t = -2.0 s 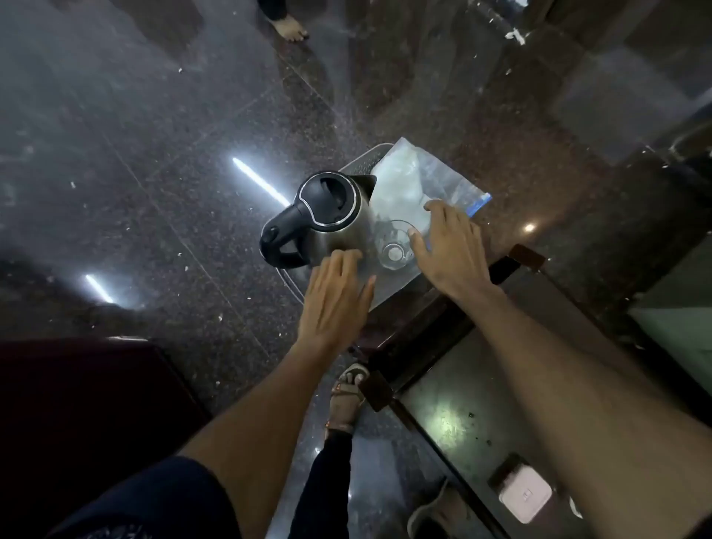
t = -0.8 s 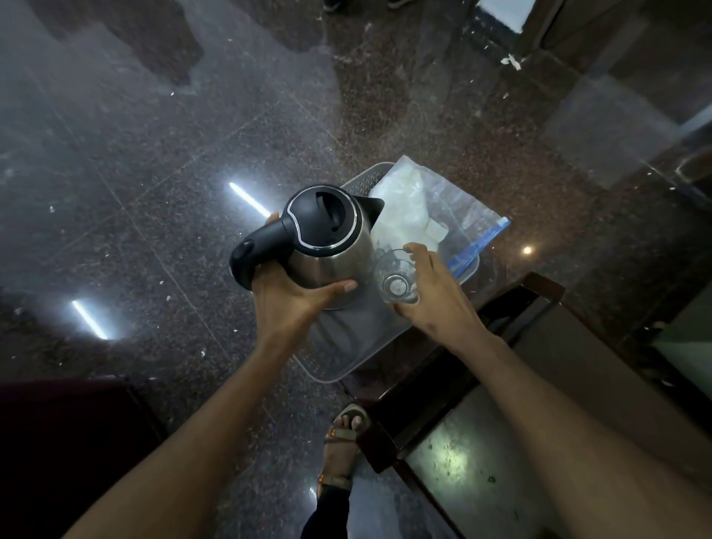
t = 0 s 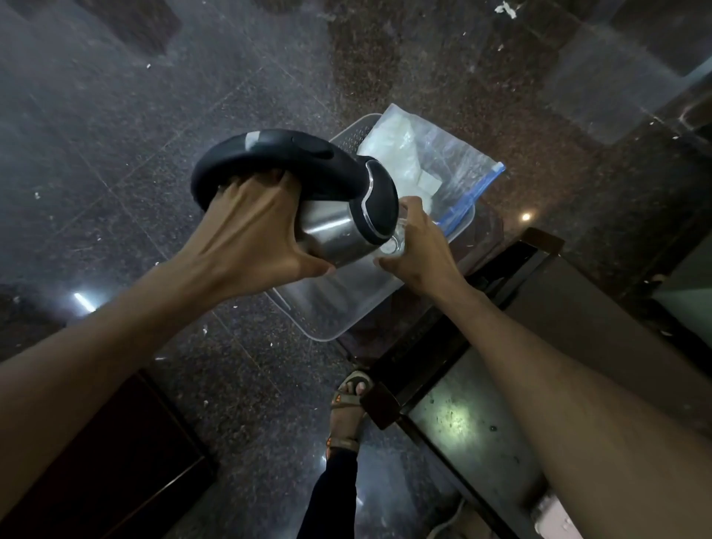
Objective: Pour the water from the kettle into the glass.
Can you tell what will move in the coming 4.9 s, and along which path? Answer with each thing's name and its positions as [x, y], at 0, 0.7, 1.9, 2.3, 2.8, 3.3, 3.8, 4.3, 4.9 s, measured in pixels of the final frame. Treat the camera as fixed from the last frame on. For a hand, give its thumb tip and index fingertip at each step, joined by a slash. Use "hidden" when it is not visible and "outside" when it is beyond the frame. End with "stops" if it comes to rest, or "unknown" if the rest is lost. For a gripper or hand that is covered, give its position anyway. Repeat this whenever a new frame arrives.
steel electric kettle: [306, 209] [311, 196] [297, 194] [297, 191] [297, 190] [296, 188] [294, 189] [293, 186] [304, 191]
left hand: [334, 266]/[308, 180] [338, 255]/[322, 161] [320, 256]/[320, 173] [321, 252]/[322, 169] [322, 250]/[322, 175] [321, 247]/[323, 174] [310, 250]/[313, 180] [313, 242]/[320, 170] [321, 260]/[300, 174]

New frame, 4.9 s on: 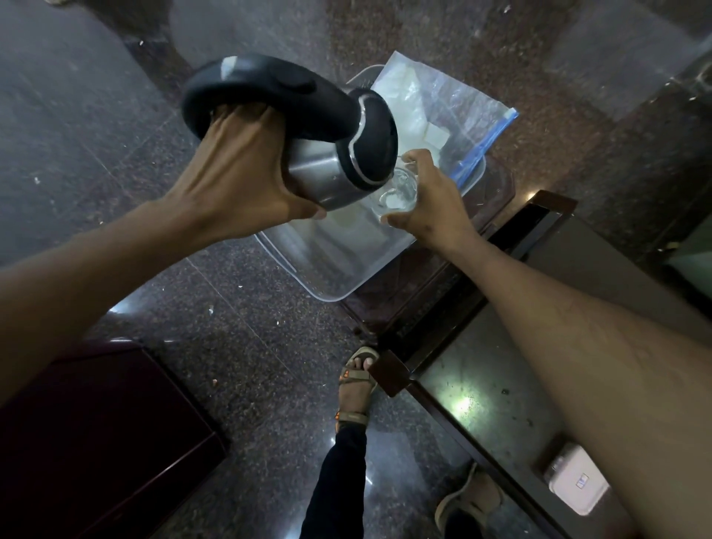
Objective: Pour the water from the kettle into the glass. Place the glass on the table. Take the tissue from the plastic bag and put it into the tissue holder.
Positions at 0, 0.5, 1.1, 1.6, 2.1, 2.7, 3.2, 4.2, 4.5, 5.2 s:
steel electric kettle: [306, 144] [314, 161] [300, 179] stops
clear drinking glass: [395, 191] [393, 189] [394, 187] [407, 180] [593, 151] outside outside outside stops
left hand: [326, 209]/[301, 117] [343, 190]/[275, 150] [335, 241]/[278, 211] [406, 221]/[377, 165] [636, 191]/[612, 122] outside outside outside [539, 92]/[533, 7] [468, 135]/[425, 88]
right hand: [382, 219]/[406, 161] [381, 215]/[405, 165] [386, 215]/[407, 162] [401, 213]/[420, 156] [600, 188]/[654, 111] outside outside outside [639, 88]/[711, 34] [488, 113]/[484, 113]

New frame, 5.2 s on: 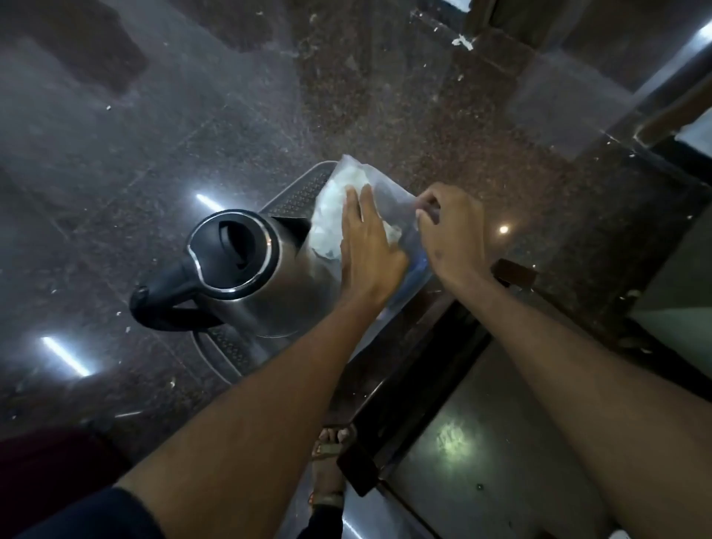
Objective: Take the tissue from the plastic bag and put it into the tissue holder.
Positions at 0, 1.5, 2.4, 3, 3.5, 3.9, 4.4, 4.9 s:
clear zip bag with blue seal: [373, 220] [588, 400] [530, 416] [516, 409] stops
white tissue: hidden hidden hidden [502, 415] [570, 429] outside outside outside
left hand: [403, 235]/[358, 189] [572, 417]/[574, 417] [490, 393]/[480, 375] [472, 390]/[468, 375] [467, 387]/[464, 374] [419, 454]/[435, 442] outside outside
right hand: [421, 213]/[417, 213] [602, 459]/[595, 457] [566, 449]/[567, 460] [516, 425]/[522, 414] [586, 465]/[584, 454] outside outside outside

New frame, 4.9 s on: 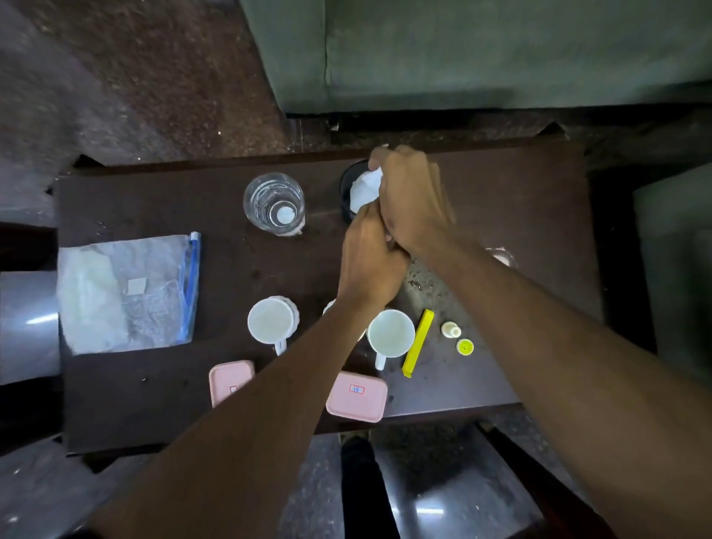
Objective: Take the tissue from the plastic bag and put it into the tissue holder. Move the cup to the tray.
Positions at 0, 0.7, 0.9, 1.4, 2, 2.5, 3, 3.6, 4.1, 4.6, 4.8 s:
white tissue: [366, 190] [405, 181] stops
white cup: [271, 320] [271, 320] [271, 320] [274, 320] [278, 317] [282, 316] [171, 276] outside outside outside outside
white cup: [343, 318] [343, 318] [343, 318] [343, 318] [334, 324] [338, 322] [231, 289] outside outside outside outside
left hand: [395, 244]/[389, 236] [226, 333]/[217, 287] [216, 360]/[201, 302] [272, 347]/[267, 290] [275, 343]/[275, 292] [281, 346]/[279, 292] [175, 309]/[166, 254] outside outside outside outside
right hand: [390, 181]/[380, 166] [386, 287]/[381, 266] [316, 345]/[310, 297] [291, 334]/[291, 293] [337, 345]/[333, 294] [350, 348]/[341, 304] [246, 316]/[233, 263] outside outside outside outside

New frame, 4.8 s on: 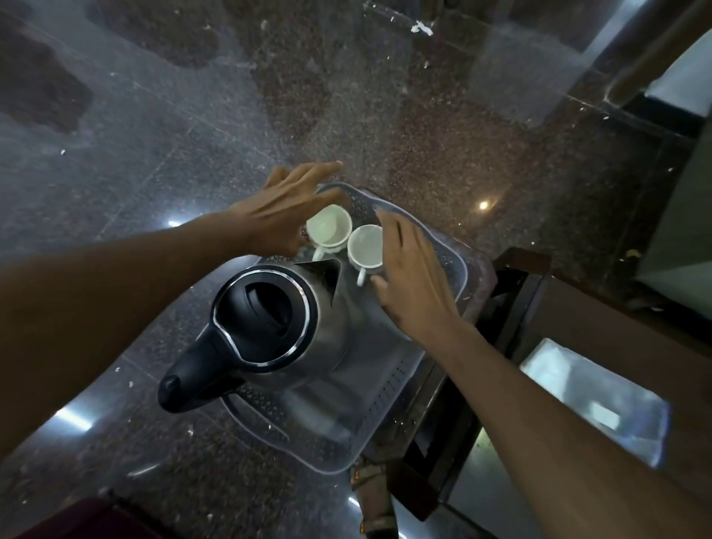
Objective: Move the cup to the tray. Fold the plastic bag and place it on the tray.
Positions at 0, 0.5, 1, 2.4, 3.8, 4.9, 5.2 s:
white cup: outside outside outside outside [420, 278] hidden hidden
left hand: [306, 245]/[341, 200] [470, 198]/[501, 141] outside outside [394, 288]/[410, 240] outside/[684, 529] outside
right hand: [375, 279]/[384, 213] [538, 267]/[576, 207] outside outside [428, 306]/[443, 262] outside outside

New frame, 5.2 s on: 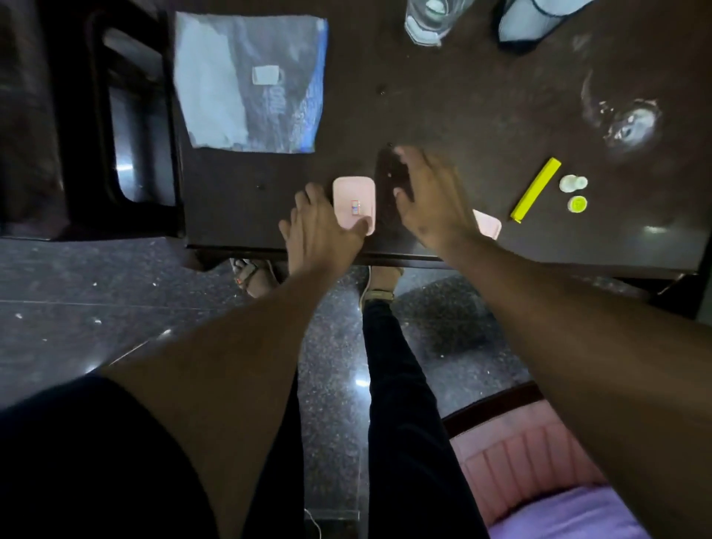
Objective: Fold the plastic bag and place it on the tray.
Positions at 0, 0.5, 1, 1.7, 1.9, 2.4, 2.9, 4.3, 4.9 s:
clear zip bag with blue seal: [250, 82] [250, 82] [235, 110] [241, 111] [247, 115] [243, 117] [240, 115] [244, 144] [248, 153]
left hand: [367, 221]/[324, 198] [300, 172]/[269, 150] [257, 208]/[244, 189] [236, 147]/[184, 113] [244, 155]/[192, 119] [247, 156]/[195, 120] [256, 155]/[214, 111] [227, 154]/[204, 102] [219, 139]/[216, 97]
right hand: [400, 193]/[401, 154] [354, 152]/[353, 128] [272, 47]/[257, 12] [231, 123]/[194, 87] [230, 130]/[197, 92] [234, 43]/outside [252, 76]/[250, 61] [242, 152]/[257, 104] [258, 141]/[257, 101]

